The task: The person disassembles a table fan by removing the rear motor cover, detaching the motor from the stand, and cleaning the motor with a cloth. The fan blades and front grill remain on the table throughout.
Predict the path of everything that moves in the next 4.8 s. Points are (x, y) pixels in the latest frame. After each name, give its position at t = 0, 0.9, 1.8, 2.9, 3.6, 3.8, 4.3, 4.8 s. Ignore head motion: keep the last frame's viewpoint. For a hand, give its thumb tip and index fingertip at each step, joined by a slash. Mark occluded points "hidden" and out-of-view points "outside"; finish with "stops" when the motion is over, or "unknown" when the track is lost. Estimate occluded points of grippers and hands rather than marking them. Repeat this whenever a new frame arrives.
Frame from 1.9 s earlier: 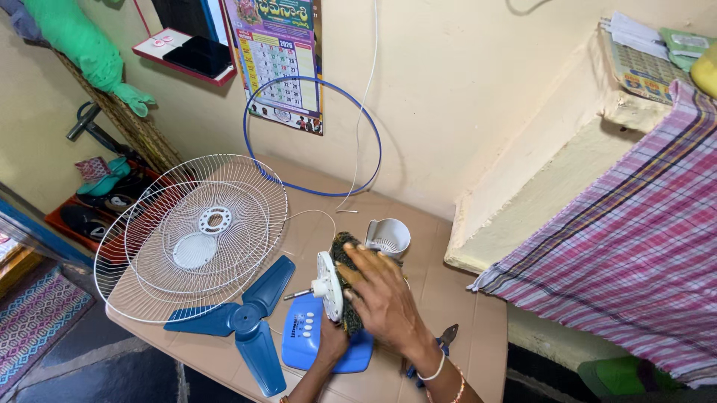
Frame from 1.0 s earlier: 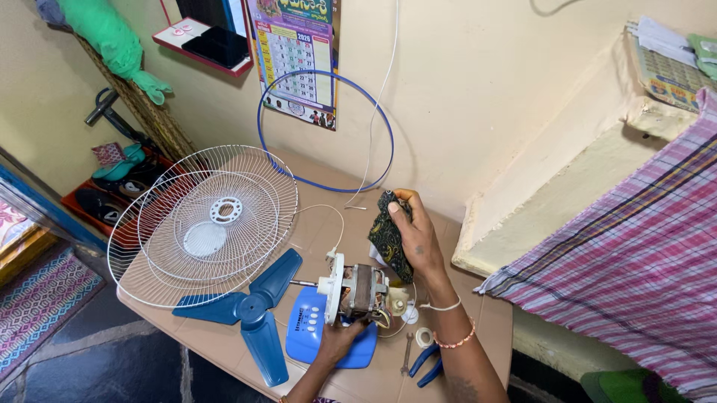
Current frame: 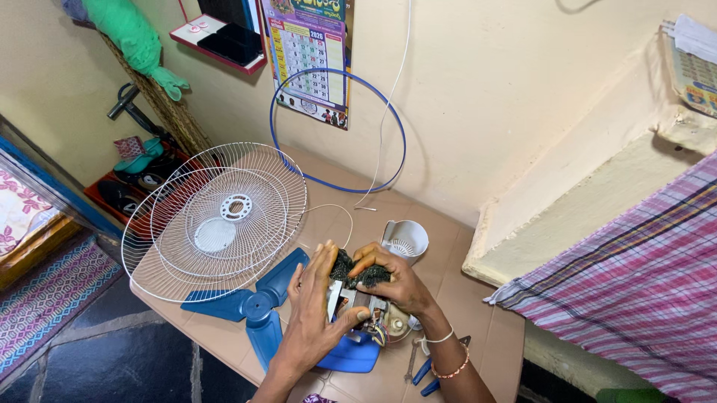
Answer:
dark patterned cleaning cloth: (361, 271) (383, 297) (427, 310) (403, 310) (402, 328) (401, 325) (405, 319) (408, 336)
left hand: (364, 313)/(328, 252) (346, 280)/(345, 259) (346, 278)/(345, 258) (351, 280)/(347, 261) (355, 277)/(355, 260) (354, 276)/(354, 260) (352, 275)/(351, 259) (352, 277)/(348, 257)
right hand: (362, 291)/(357, 277) (411, 322)/(382, 303) (436, 332)/(427, 309) (402, 343)/(401, 307) (407, 344)/(388, 337) (413, 337)/(396, 313) (401, 347)/(396, 339) (419, 345)/(410, 331)

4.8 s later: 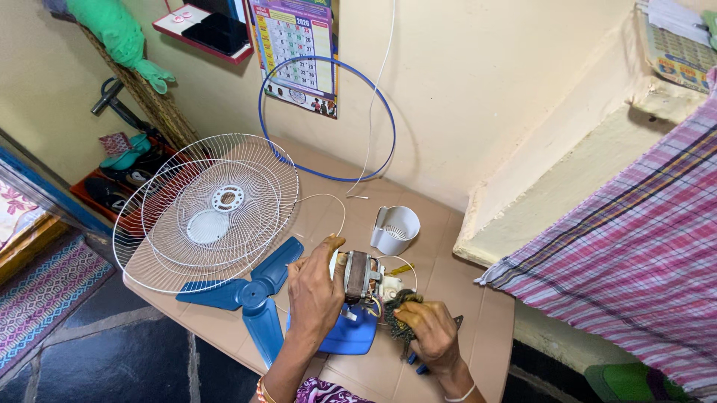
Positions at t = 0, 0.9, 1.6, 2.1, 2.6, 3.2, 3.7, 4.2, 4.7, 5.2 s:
dark patterned cleaning cloth: (400, 315) (391, 336) (389, 306) (390, 311) (399, 307) (371, 356) (366, 369) stops
right hand: (411, 323)/(402, 310) (407, 336)/(394, 315) (404, 305)/(385, 295) (395, 311)/(390, 304) (392, 325)/(382, 312) (369, 386)/(370, 344) (373, 305)/(379, 293) (373, 303)/(379, 294) (371, 304)/(378, 295) (433, 309)/(434, 305)

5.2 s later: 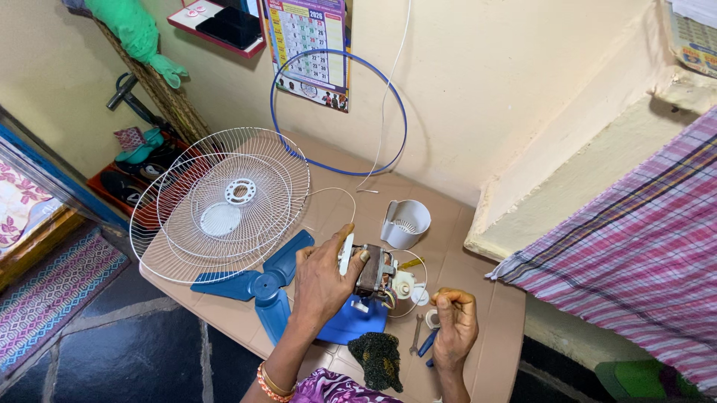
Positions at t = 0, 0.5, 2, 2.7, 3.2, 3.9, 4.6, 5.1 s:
blue table fan body with exposed motor: (364, 291) (366, 287) (363, 288) (358, 280) (361, 264) stops
left hand: (364, 256)/(349, 224) (368, 253)/(343, 220) (366, 252)/(345, 221) (358, 217)/(356, 194) (362, 186)/(359, 169) stops
right hand: (443, 302)/(444, 298) (384, 309)/(389, 292) (385, 304)/(387, 296) (394, 271)/(397, 261) (397, 230)/(400, 224) (394, 224)/(397, 219) stops

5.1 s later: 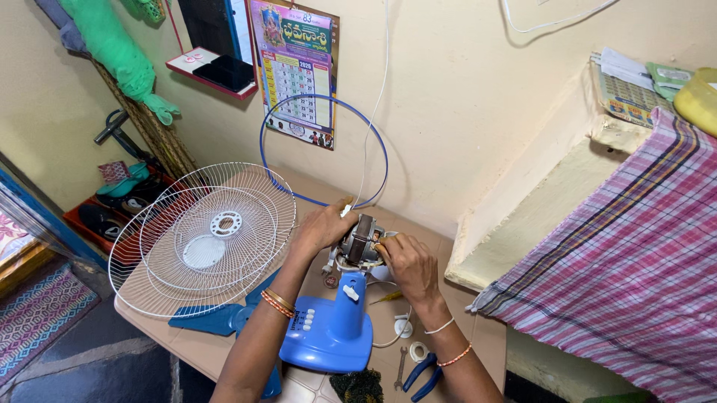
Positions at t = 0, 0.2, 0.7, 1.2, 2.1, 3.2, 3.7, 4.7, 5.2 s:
blue table fan body with exposed motor: (351, 285) (351, 286) (351, 286) (350, 287) (353, 279) (318, 293) (306, 295) (272, 288) (267, 288)
left hand: (354, 214)/(346, 198) (355, 215)/(346, 198) (355, 213)/(349, 199) (350, 217)/(352, 200) (342, 252)/(317, 226) (310, 271)/(306, 260) (289, 268)/(285, 260) (245, 271)/(239, 263) (236, 267)/(225, 257)
right hand: (378, 248)/(386, 244) (378, 247)/(385, 245) (387, 245)/(385, 237) (385, 263)/(384, 238) (381, 257)/(388, 231) (330, 293)/(340, 259) (309, 296)/(315, 263) (266, 293)/(271, 264) (262, 285)/(262, 258)

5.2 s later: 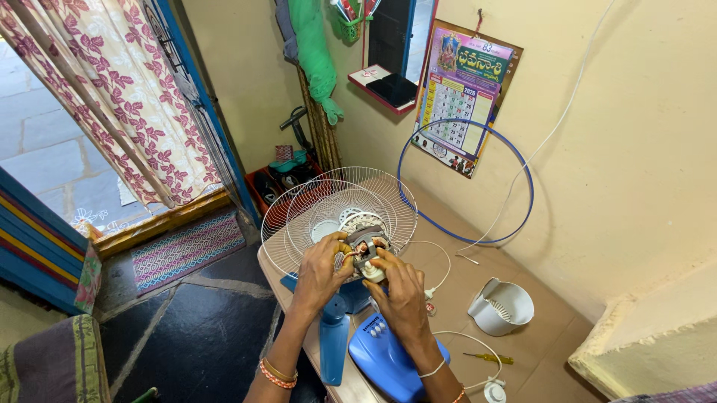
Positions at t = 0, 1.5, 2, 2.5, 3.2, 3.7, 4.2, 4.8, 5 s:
blue table fan body with exposed motor: (370, 289) (400, 311) (419, 311) (430, 284) (419, 264) (404, 262) (394, 256) (403, 274) (404, 276)
left hand: (350, 259)/(344, 247) (397, 296)/(388, 241) (405, 295)/(410, 231) (418, 251)/(432, 198) (403, 221)/(421, 182) (383, 215)/(407, 179) (382, 216)/(398, 176) (406, 252)/(427, 194) (410, 256)/(432, 200)
right hand: (366, 284)/(375, 261) (430, 294)/(434, 271) (454, 285)/(462, 264) (442, 273)/(456, 261) (404, 269)/(442, 255) (392, 270)/(426, 262) (379, 259)/(429, 252) (411, 241)/(424, 208) (419, 243)/(431, 217)

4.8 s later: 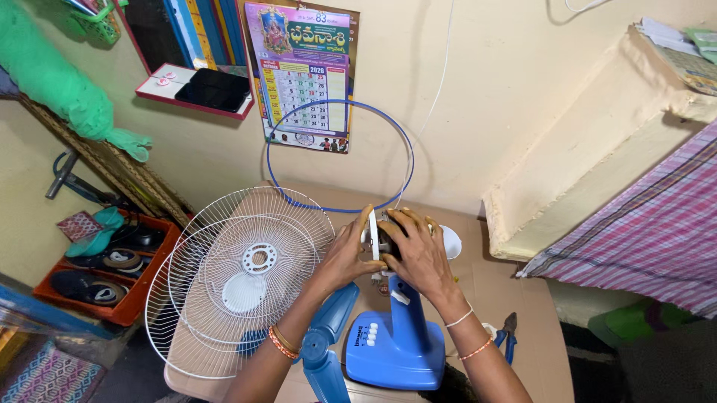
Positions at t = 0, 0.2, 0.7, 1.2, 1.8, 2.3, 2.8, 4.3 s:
blue table fan body with exposed motor: (400, 294) (402, 296) (405, 293) (404, 303) (424, 299) (451, 304) (441, 294) (454, 287)
left hand: (383, 270)/(369, 204) (387, 272)/(375, 206) (392, 270)/(377, 204) (379, 274)/(401, 234) (452, 303)/(443, 252) (487, 305)/(481, 267) (491, 275)/(495, 249) (504, 246)/(500, 229)
right hand: (385, 258)/(382, 221) (394, 256)/(393, 226) (399, 248)/(408, 220) (418, 308)/(409, 282) (471, 332)/(498, 304) (483, 326)/(539, 303) (485, 300)/(539, 263) (501, 294)/(494, 279)

